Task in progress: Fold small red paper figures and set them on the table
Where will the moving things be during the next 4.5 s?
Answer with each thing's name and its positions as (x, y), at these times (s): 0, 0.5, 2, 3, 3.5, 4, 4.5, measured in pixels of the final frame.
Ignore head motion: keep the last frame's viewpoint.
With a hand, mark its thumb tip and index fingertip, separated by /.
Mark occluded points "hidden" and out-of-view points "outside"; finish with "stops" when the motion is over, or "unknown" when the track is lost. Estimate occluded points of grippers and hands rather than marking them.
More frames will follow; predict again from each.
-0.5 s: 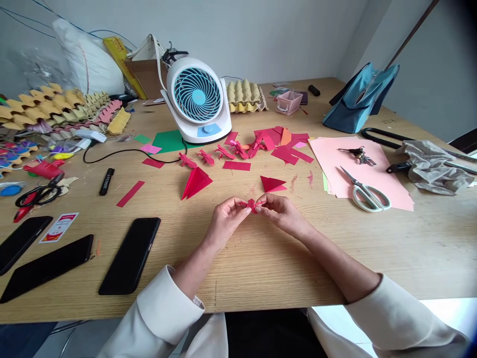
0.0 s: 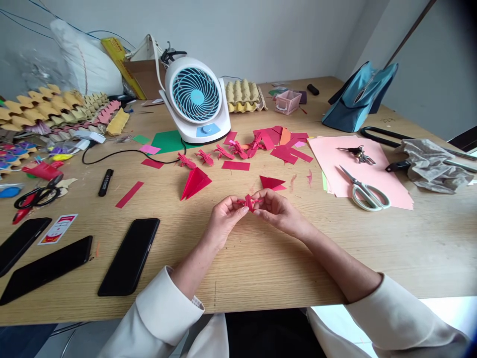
small red folded paper figure: (250, 203) (252, 208) (251, 214) (252, 211) (251, 208) (253, 213) (253, 215)
left hand: (251, 206)/(246, 203) (251, 208)/(248, 204) (251, 208)/(249, 214) (251, 209)/(251, 213) (249, 209)/(249, 210) (253, 214)/(253, 214) (254, 215)/(254, 216)
right hand: (254, 212)/(253, 201) (256, 211)/(251, 210) (255, 211)/(254, 211) (255, 210)/(254, 213) (253, 208)/(254, 211) (253, 210)/(258, 216) (254, 213)/(257, 219)

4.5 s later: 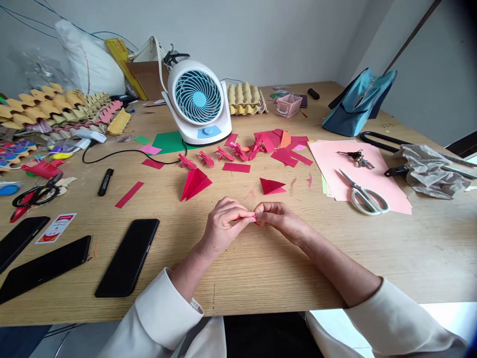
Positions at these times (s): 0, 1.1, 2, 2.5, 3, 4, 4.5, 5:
right hand: (254, 216)/(257, 222) (257, 222)/(261, 228) (254, 219)/(260, 223) (253, 219)/(259, 222) (254, 216)/(258, 222) (259, 208)/(260, 212) (256, 214)/(256, 218) (260, 210)/(263, 216)

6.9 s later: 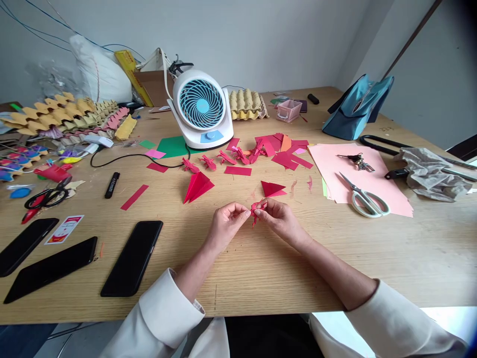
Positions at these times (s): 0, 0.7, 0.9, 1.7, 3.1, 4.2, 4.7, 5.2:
small red folded paper figure: (254, 212) (257, 214) (258, 219) (250, 222) (250, 224) (253, 218) (254, 219) (256, 220)
left hand: (250, 211)/(248, 215) (245, 207)/(251, 206) (253, 218)/(257, 213) (253, 212)/(252, 219) (257, 217)/(254, 219) (255, 219)/(255, 219) (256, 220)/(257, 220) (256, 221)/(259, 221)
right hand: (254, 211)/(257, 214) (256, 212)/(257, 216) (256, 219)/(258, 226) (256, 211)/(255, 210) (256, 216)/(257, 218) (256, 217)/(259, 220) stops

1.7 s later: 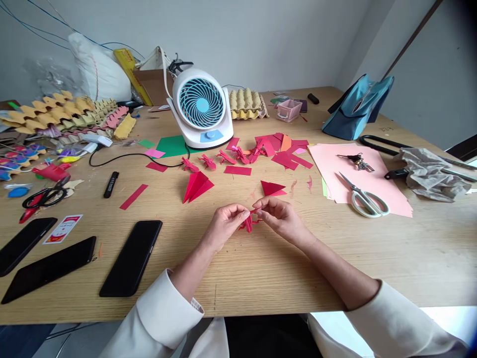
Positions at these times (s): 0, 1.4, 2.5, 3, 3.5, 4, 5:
left hand: (253, 212)/(252, 218) (257, 216)/(254, 219) (255, 218)/(255, 219) (256, 219)/(257, 220) (257, 221)/(259, 221) (258, 221)/(259, 223) (255, 217)/(255, 219)
right hand: (256, 211)/(255, 209) (256, 216)/(257, 217) (257, 217)/(259, 220) (256, 218)/(259, 222) (258, 218)/(260, 222) (257, 221)/(261, 223) (256, 217)/(262, 217)

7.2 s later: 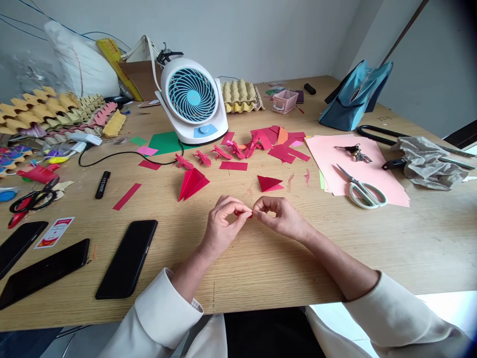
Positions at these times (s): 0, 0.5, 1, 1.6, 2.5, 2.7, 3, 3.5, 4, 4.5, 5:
left hand: (250, 212)/(251, 215) (251, 212)/(252, 214) (252, 213)/(250, 217) (245, 209)/(244, 217) (246, 208)/(245, 214) (244, 205)/(244, 209) (241, 200)/(246, 203) (251, 209)/(249, 212) (255, 214)/(250, 215) (257, 219)/(252, 213) (246, 208)/(238, 201)
right hand: (253, 213)/(256, 217) (253, 213)/(255, 218) (250, 215)/(257, 219) (255, 210)/(254, 211) (254, 207)/(255, 208) (244, 216)/(248, 208) (244, 213)/(251, 214) (247, 210)/(254, 214) (249, 211)/(255, 214) (251, 210)/(256, 213) (249, 207)/(253, 208)

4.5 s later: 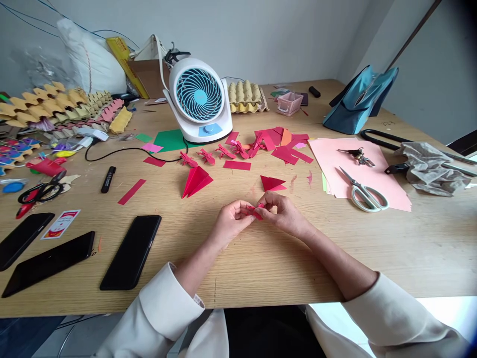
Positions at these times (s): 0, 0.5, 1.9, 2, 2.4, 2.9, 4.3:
left hand: (260, 217)/(255, 211) (249, 207)/(242, 199) (253, 211)/(251, 209) (253, 210)/(251, 210) (252, 211)/(251, 211) (252, 211)/(250, 211) (252, 209)/(247, 213)

